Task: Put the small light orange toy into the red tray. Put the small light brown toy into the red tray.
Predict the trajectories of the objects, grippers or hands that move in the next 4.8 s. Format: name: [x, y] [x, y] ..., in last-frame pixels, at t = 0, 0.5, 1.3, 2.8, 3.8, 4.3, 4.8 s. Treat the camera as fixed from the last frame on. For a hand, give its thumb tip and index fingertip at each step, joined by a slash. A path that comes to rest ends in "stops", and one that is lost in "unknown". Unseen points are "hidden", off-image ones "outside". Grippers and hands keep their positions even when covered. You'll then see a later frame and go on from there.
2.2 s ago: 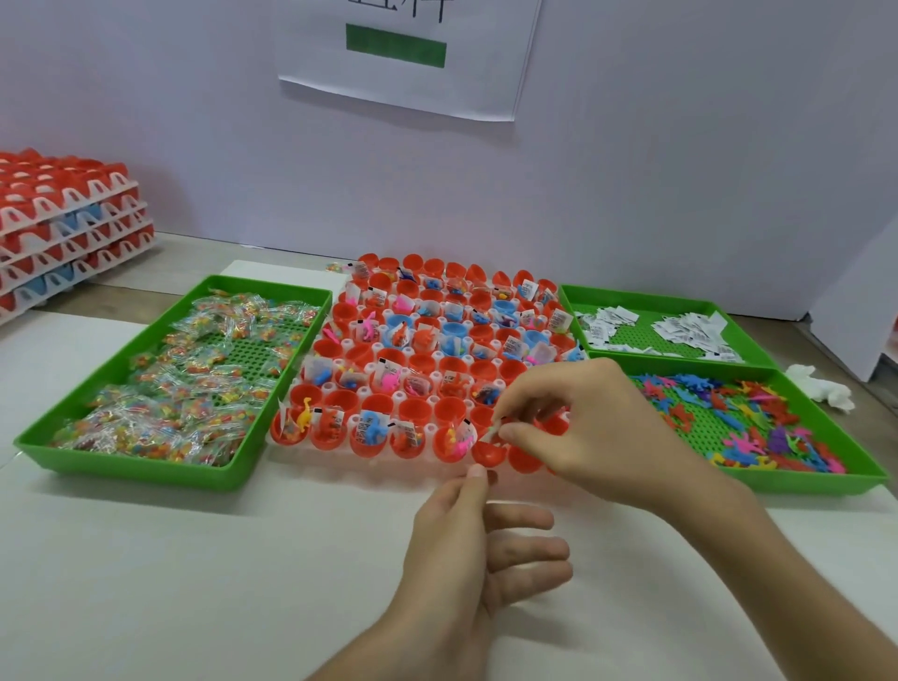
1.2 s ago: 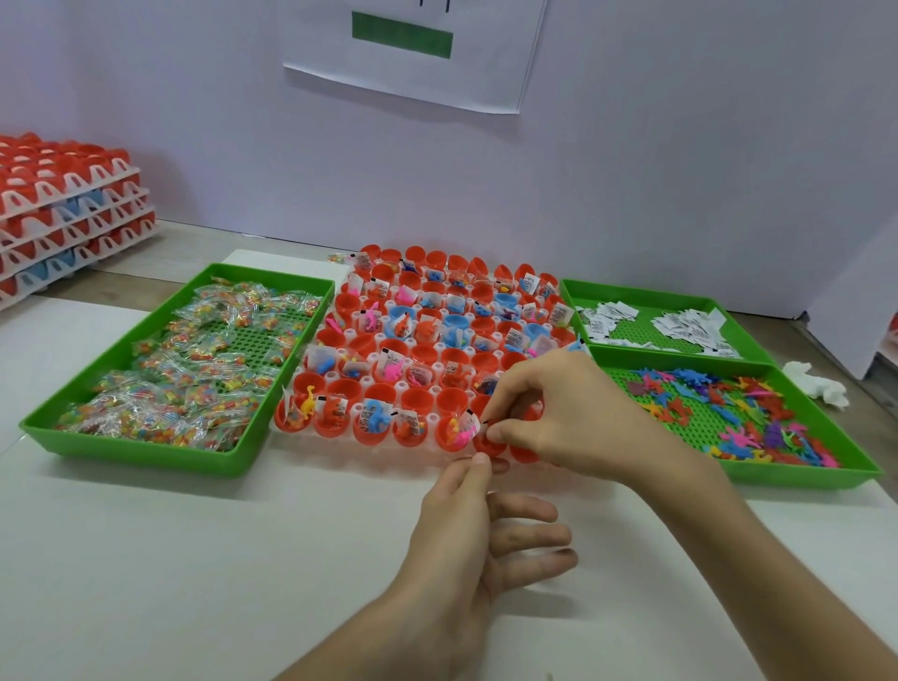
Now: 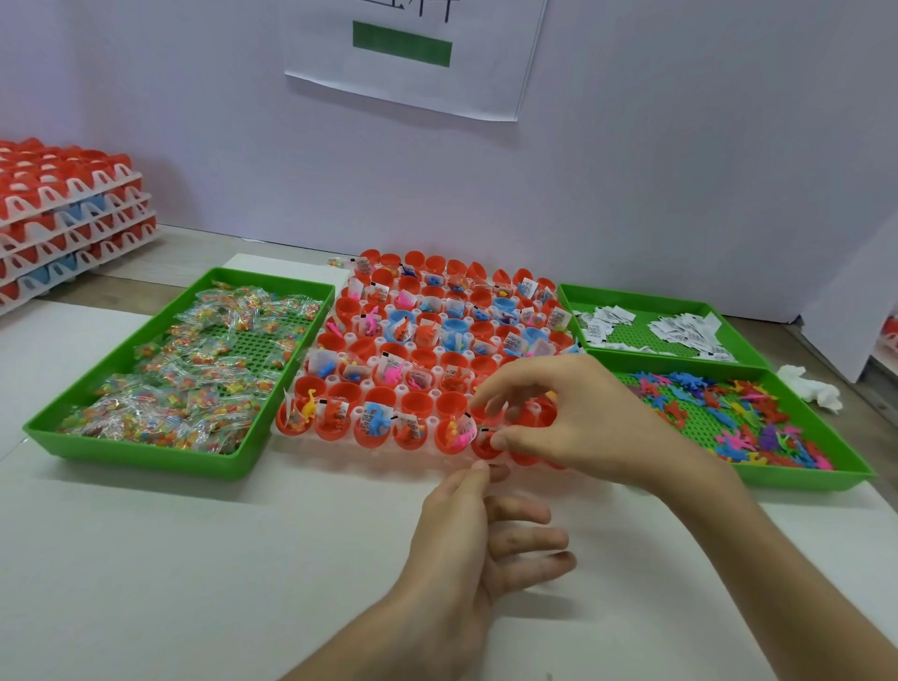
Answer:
white printed paper slip: hidden hidden hidden hidden [657, 393] [642, 392] [627, 404]
small clear candy packet: hidden hidden hidden hidden hidden [268, 320] [568, 392]
left hand: [491, 461]/[518, 469] [486, 448]/[520, 466] [491, 457]/[518, 473] [500, 434]/[528, 451] [301, 323]/[280, 334] [269, 313]/[268, 315] [555, 393]/[567, 367]
right hand: [489, 440]/[473, 410] [483, 434]/[464, 419] [501, 423]/[480, 409] [605, 331]/[608, 327] [649, 392]/[670, 366] [630, 398]/[663, 356] [616, 408]/[631, 376]

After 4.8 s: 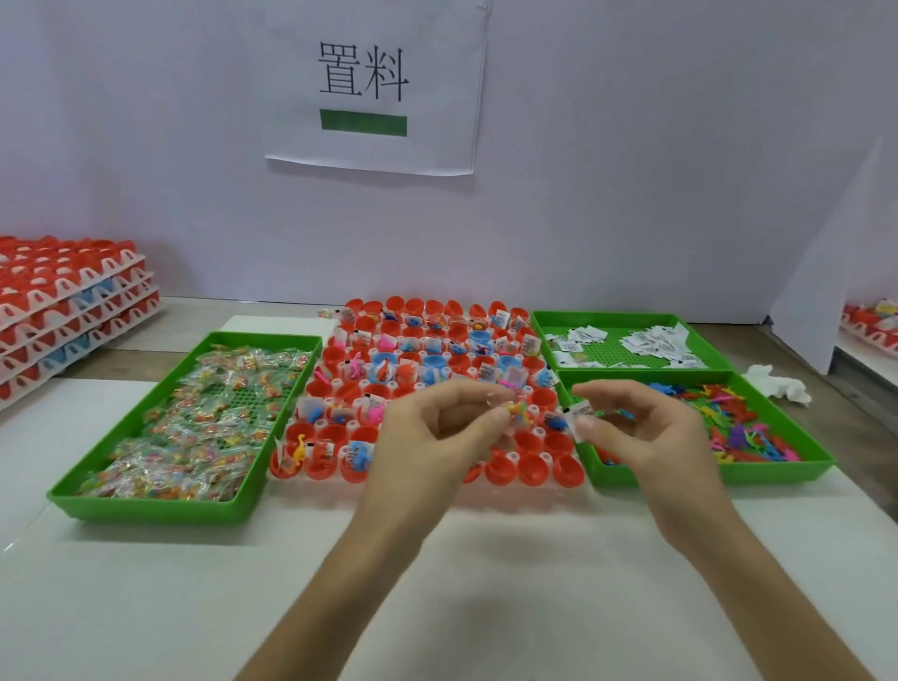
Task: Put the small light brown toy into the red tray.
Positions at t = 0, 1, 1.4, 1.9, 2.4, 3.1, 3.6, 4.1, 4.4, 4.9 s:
white printed paper slip: [578, 418] [542, 479] [584, 527] [600, 547] [599, 546] [599, 554] [590, 536] [514, 440] [514, 428] [521, 431]
small red plastic toy: hidden hidden hidden hidden hidden [610, 404] [650, 380] hidden hidden hidden
left hand: [506, 416]/[512, 392] [535, 476]/[553, 474] [581, 522]/[594, 529] [597, 539]/[599, 552] [597, 539]/[599, 551] [590, 549]/[592, 558] [590, 526]/[587, 544] [510, 438]/[523, 434] [517, 440]/[529, 436] [520, 440]/[535, 431]
right hand: [571, 423]/[576, 393] [658, 388]/[650, 381] [649, 428]/[649, 422] [657, 445]/[640, 425] [615, 434]/[619, 422] [613, 406]/[609, 399] [650, 377]/[650, 367] [545, 451]/[539, 411] [528, 441]/[521, 412] [525, 448]/[526, 425]

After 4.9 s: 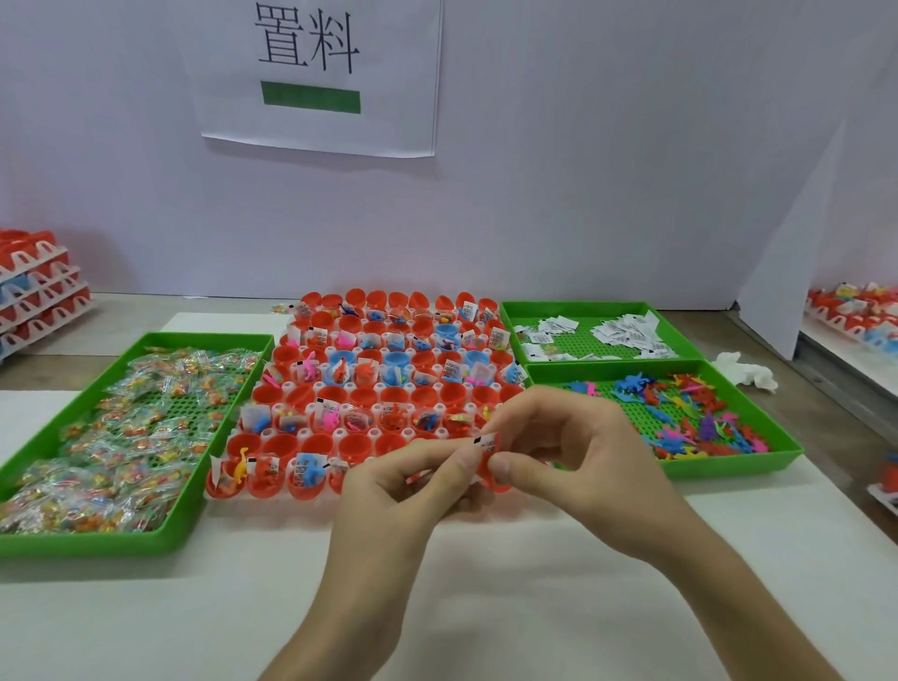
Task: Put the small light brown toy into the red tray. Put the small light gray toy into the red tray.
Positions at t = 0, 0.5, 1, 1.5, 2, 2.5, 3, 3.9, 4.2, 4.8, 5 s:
white printed paper slip: [481, 442] [465, 444] [476, 430] [479, 435] [531, 392] [475, 454] [470, 464] stops
small red plastic toy: hidden [491, 445] [481, 453] [475, 448] [523, 404] [468, 466] [464, 475] stops
left hand: [478, 455]/[497, 441] [458, 450]/[477, 442] [471, 448]/[494, 439] [482, 464]/[483, 417] [413, 441]/[434, 435] [472, 511]/[479, 499] [458, 509]/[471, 498] [465, 523]/[477, 501] [504, 535]/[529, 523] [322, 349]/[353, 349] [194, 366]/[213, 354]
right hand: [487, 461]/[487, 436] [492, 447]/[492, 419] [485, 450]/[477, 418] [478, 453]/[477, 425] [521, 412]/[530, 393] [471, 463]/[470, 456] [463, 471]/[465, 464] [468, 453]/[464, 450] [603, 369]/[591, 369] [638, 413]/[643, 400] [636, 409]/[645, 399]

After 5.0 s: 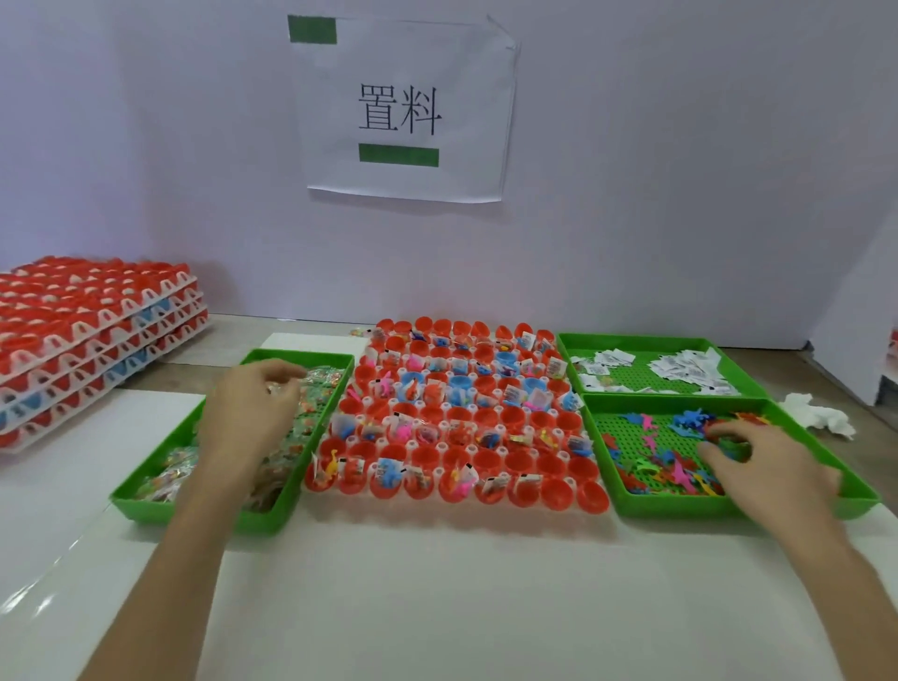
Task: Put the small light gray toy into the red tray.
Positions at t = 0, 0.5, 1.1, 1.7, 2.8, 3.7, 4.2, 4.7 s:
small clear candy packet: hidden [304, 421] [296, 414] [298, 410] [298, 408] [296, 409] [292, 405] [374, 427]
white printed paper slip: hidden hidden hidden hidden hidden hidden [625, 353] [602, 419]
left hand: [298, 379]/[312, 370] [307, 426]/[302, 416] [301, 417]/[292, 413] [295, 409]/[299, 393] [297, 407]/[297, 391] [298, 406]/[297, 390] [294, 401]/[292, 390] [470, 414]/[475, 390]
right hand: [694, 444]/[703, 435] [705, 433]/[696, 428] [669, 387]/[667, 406] [678, 386]/[666, 373] [591, 386]/[592, 380] [593, 367]/[589, 381] [628, 362]/[623, 346] [590, 446]/[608, 392]

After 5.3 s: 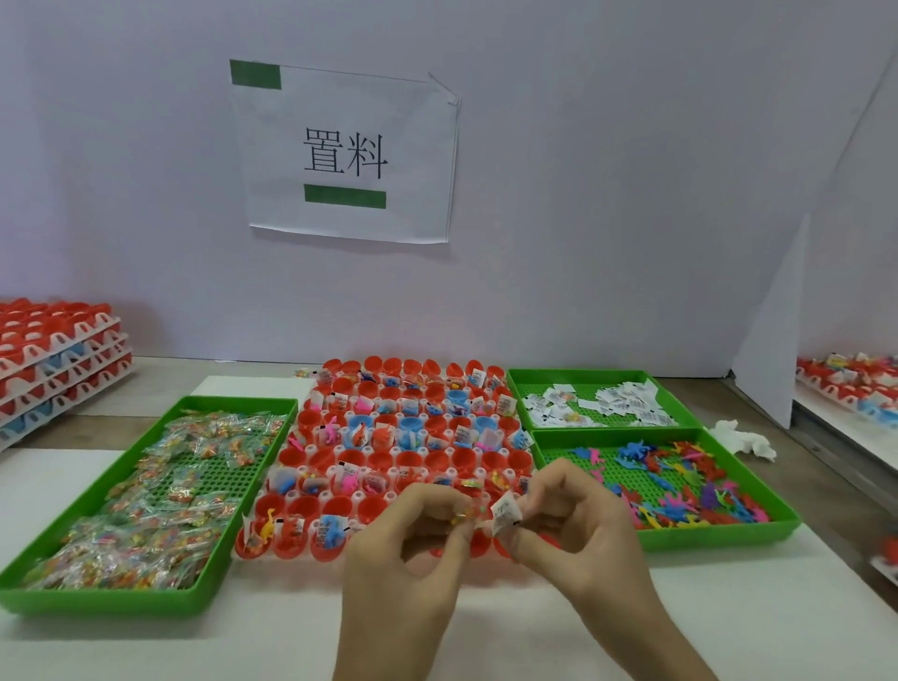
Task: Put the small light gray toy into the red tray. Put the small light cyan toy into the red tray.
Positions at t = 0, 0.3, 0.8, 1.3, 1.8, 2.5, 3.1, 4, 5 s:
small clear candy packet: [462, 515] [470, 520] [443, 490] hidden hidden hidden hidden hidden hidden
white printed paper slip: [505, 511] [485, 514] [450, 499] [494, 542] [489, 535] [462, 508] [468, 503] [486, 519] [519, 523]
small purple plastic toy: hidden hidden hidden hidden [577, 462] [492, 511] [471, 520] [484, 524] [509, 527]
left hand: [466, 529]/[479, 514] [477, 530]/[487, 504] [451, 509]/[457, 486] [482, 555]/[493, 527] [476, 541]/[495, 518] [459, 514]/[461, 498] [470, 516]/[476, 503] [474, 527]/[493, 500] [517, 605]/[539, 542]
right hand: [496, 531]/[531, 519] [486, 535]/[484, 523] [554, 482]/[541, 472] [594, 486]/[596, 488] [584, 453]/[573, 461] [504, 514]/[490, 499] [479, 532]/[477, 507] [482, 528]/[476, 492] [517, 535]/[517, 525]

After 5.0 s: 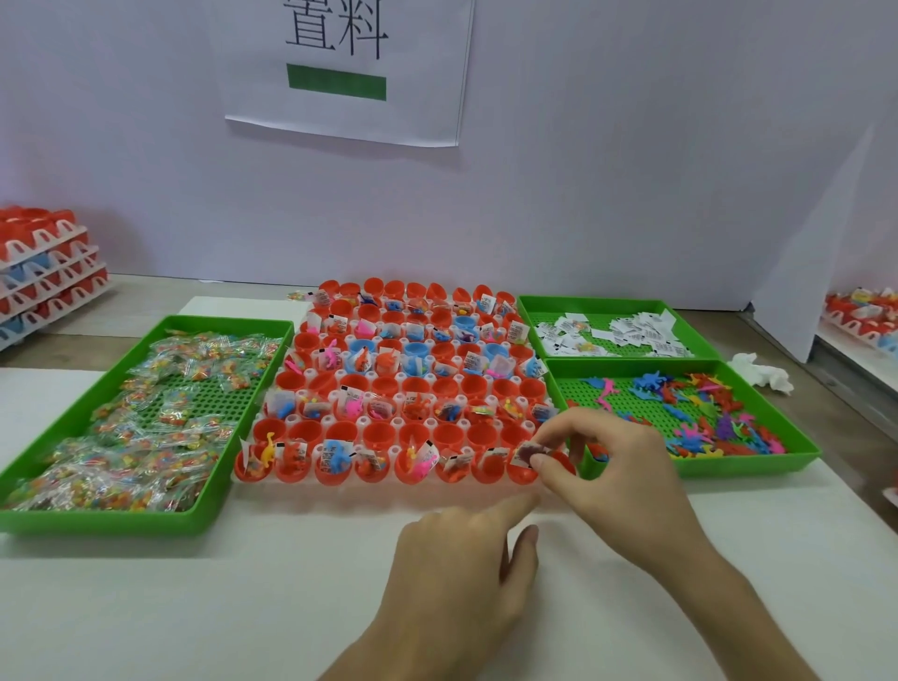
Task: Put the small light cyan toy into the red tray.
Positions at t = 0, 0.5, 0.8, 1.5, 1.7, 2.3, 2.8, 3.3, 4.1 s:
small clear candy packet: hidden hidden hidden hidden hidden hidden [197, 421] [195, 352] [587, 574]
left hand: [538, 532]/[559, 471] [525, 528]/[545, 455] [522, 524]/[541, 453] [527, 516]/[545, 454] [525, 519]/[547, 456] [317, 348]/[338, 339] [193, 430]/[186, 415] [217, 352]/[198, 348] [597, 570]/[563, 566]
right hand: [533, 463]/[535, 453] [520, 466]/[524, 462] [521, 471]/[522, 453] [528, 455]/[525, 454] [531, 457]/[526, 447] [624, 386]/[615, 393] [639, 384]/[631, 390] [637, 386]/[627, 393] [614, 374]/[608, 374]

